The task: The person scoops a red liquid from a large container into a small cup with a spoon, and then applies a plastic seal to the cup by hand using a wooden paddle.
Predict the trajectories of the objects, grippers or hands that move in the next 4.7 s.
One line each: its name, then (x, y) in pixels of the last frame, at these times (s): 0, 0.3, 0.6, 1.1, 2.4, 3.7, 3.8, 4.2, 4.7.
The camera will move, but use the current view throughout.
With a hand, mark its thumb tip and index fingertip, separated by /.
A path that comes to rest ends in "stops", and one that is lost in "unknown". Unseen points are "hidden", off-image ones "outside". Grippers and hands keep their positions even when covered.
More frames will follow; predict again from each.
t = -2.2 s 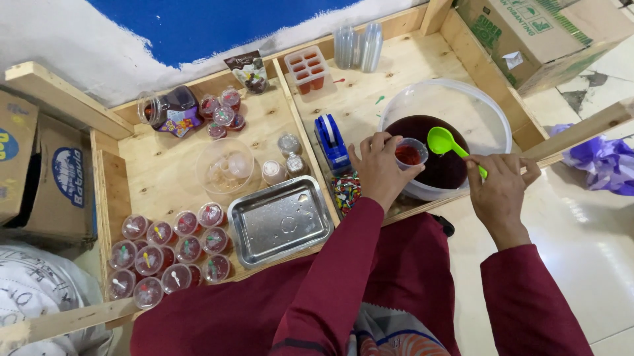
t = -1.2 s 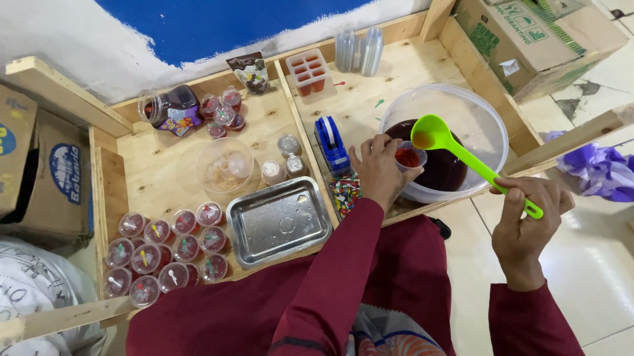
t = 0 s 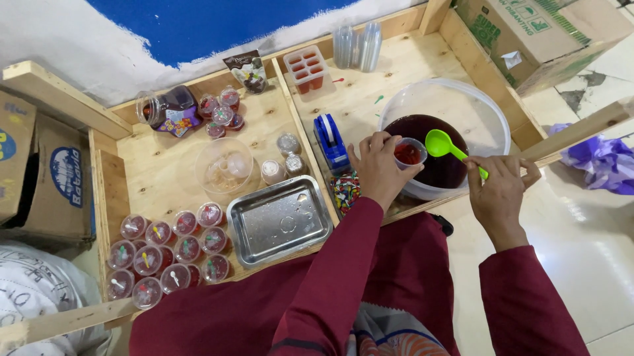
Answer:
green plastic ladle: (452, 149) (457, 152) (474, 145) (457, 156) (455, 150) (441, 163) (449, 160) (482, 150) (448, 160)
small clear plastic cup of red liquid: (409, 153) (409, 153) (410, 153) (409, 153) (408, 152) (408, 153) (408, 152) (409, 148) (353, 149)
left hand: (423, 167)/(400, 142) (422, 167)/(400, 141) (422, 166)/(401, 141) (422, 167)/(399, 140) (421, 165)/(400, 140) (421, 166)/(398, 140) (422, 167)/(400, 140) (425, 160)/(404, 138) (370, 159)/(346, 134)
right hand: (471, 160)/(469, 163) (485, 157)/(477, 160) (531, 161)/(512, 159) (514, 194)/(492, 192) (483, 157)/(474, 161) (466, 216)/(462, 213) (487, 213)/(478, 208) (540, 187)/(523, 181) (526, 191)/(509, 188)

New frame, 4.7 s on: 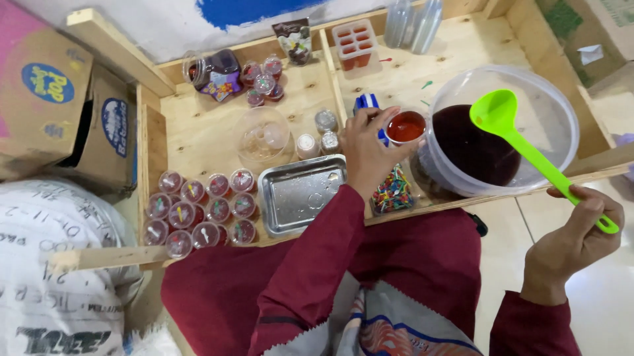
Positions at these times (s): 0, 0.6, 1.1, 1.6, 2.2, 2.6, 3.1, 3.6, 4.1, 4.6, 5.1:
green plastic ladle: (525, 148) (354, 186) (357, 190) (355, 189) (350, 181) (347, 176) stops
small clear plastic cup of red liquid: (405, 128) (306, 186) (323, 194) stops
clear plastic cup lid: hidden hidden hidden hidden hidden hidden (283, 133) (294, 128) (302, 189) (325, 208) (325, 196)
left hand: (422, 141)/(400, 111) (318, 199)/(297, 175) (331, 205)/(314, 183) (332, 208)/(315, 181) (274, 180)/(257, 162) (260, 168)/(245, 153) (259, 168)/(244, 153) (265, 168)/(257, 158) (300, 192)/(297, 179) (327, 209)/(323, 194) (321, 196)/(317, 189)
right hand: (599, 198)/(577, 193) (370, 203)/(365, 197) (362, 232)/(365, 214) (359, 227)/(365, 214) (293, 169)/(292, 155) (280, 140)/(280, 125) (291, 136)/(285, 122) (292, 126)/(288, 116) (301, 204)/(298, 195) (318, 224)/(318, 203) (330, 210)/(325, 187)

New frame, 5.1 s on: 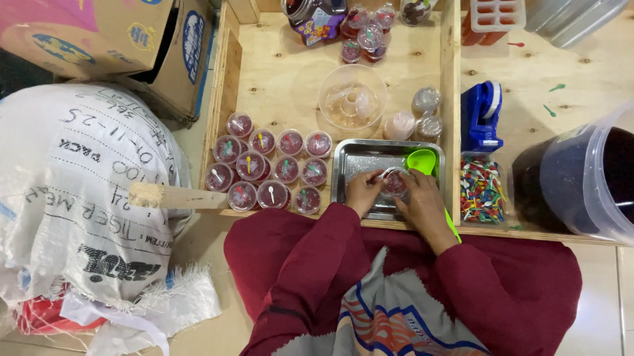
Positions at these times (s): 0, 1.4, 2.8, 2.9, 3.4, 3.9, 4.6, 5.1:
left hand: (388, 181)/(383, 171) (383, 179)/(388, 166) (390, 184)/(398, 171) (389, 185)/(399, 170) (399, 201)/(388, 168) (400, 197)/(390, 171) (376, 200)/(386, 163) (391, 201)/(382, 170)
right hand: (396, 199)/(400, 174) (392, 194)/(398, 168) (404, 190)/(398, 187) (402, 191)/(402, 186) (398, 169)/(398, 168) (396, 168)/(396, 168) (393, 180)/(396, 180) (386, 166)/(387, 167)

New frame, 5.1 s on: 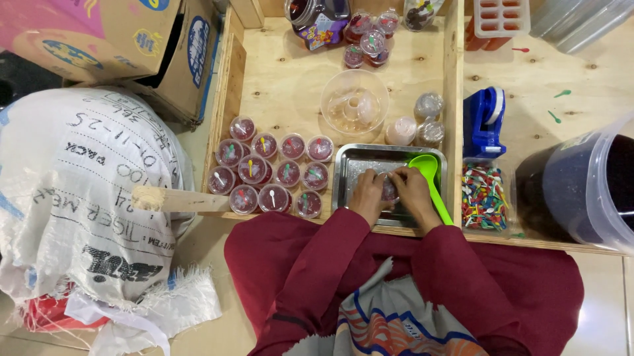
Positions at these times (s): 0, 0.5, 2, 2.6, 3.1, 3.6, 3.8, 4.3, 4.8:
left hand: (394, 208)/(385, 177) (386, 200)/(386, 177) (388, 207)/(385, 180) (384, 192)/(395, 173) (394, 209)/(381, 176) (392, 208)/(381, 180) (386, 206)/(382, 179) (384, 196)/(390, 175) (394, 206)/(380, 179)
right hand: (389, 173)/(391, 174) (391, 174)/(390, 175) (391, 176)/(391, 178) (397, 183)/(397, 183) (392, 174)/(392, 177) (393, 175)/(392, 176) (392, 177)/(392, 178) (398, 184)/(398, 186) (389, 173)/(390, 176)

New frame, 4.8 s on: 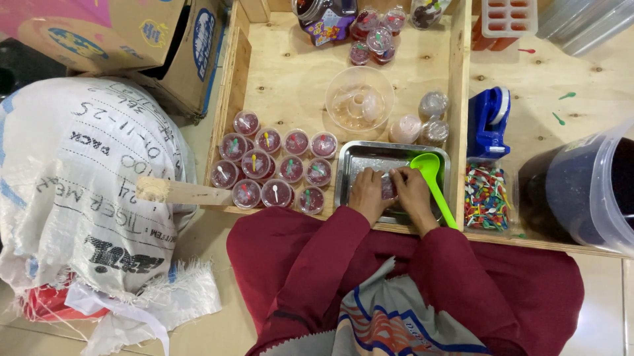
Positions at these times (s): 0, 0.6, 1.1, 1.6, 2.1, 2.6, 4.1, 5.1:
small clear plastic cup of red liquid: (388, 188) (391, 189) (391, 191) (389, 190) (389, 191) (389, 195) (383, 194) (379, 197)
left hand: (396, 203)/(383, 175) (389, 204)/(385, 177) (386, 192)/(391, 174) (392, 208)/(384, 173) (392, 205)/(384, 178) (384, 196)/(388, 175) (381, 179)/(380, 178) (381, 190)/(381, 181)
right hand: (391, 169)/(392, 172) (391, 172)/(392, 173) (396, 175)/(399, 176) (399, 176)/(401, 176) (392, 173)/(392, 175) (392, 179)/(393, 179) (382, 210)/(387, 181) (388, 207)/(383, 176)

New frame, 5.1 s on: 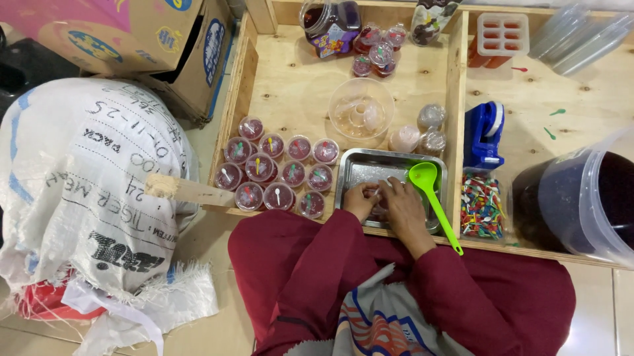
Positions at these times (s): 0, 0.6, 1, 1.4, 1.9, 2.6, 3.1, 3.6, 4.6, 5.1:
small clear plastic cup of red liquid: (377, 203) (377, 203) (379, 202) (384, 199) (391, 201) (393, 204) (392, 201) (391, 198) (384, 201) (383, 203)
clear plastic cup lid: (377, 199) (377, 199) (379, 198) (384, 197) (391, 199) (394, 201) (392, 198) (391, 196) (384, 198) (383, 201)
left hand: (380, 196)/(379, 188) (378, 198)/(377, 190) (378, 195)/(378, 189) (379, 190)/(382, 183) (393, 215)/(385, 185) (388, 210)/(385, 190) (387, 216)/(385, 189) (382, 211)/(389, 182) (379, 210)/(380, 189) (383, 191)/(378, 190)
right hand: (386, 212)/(382, 182) (389, 199)/(380, 188) (383, 206)/(384, 191) (381, 210)/(394, 188) (396, 190)/(396, 190) (394, 192)/(394, 192) (395, 206)/(398, 192) (391, 206)/(399, 193) (393, 203)/(391, 191) (395, 205)/(390, 189)

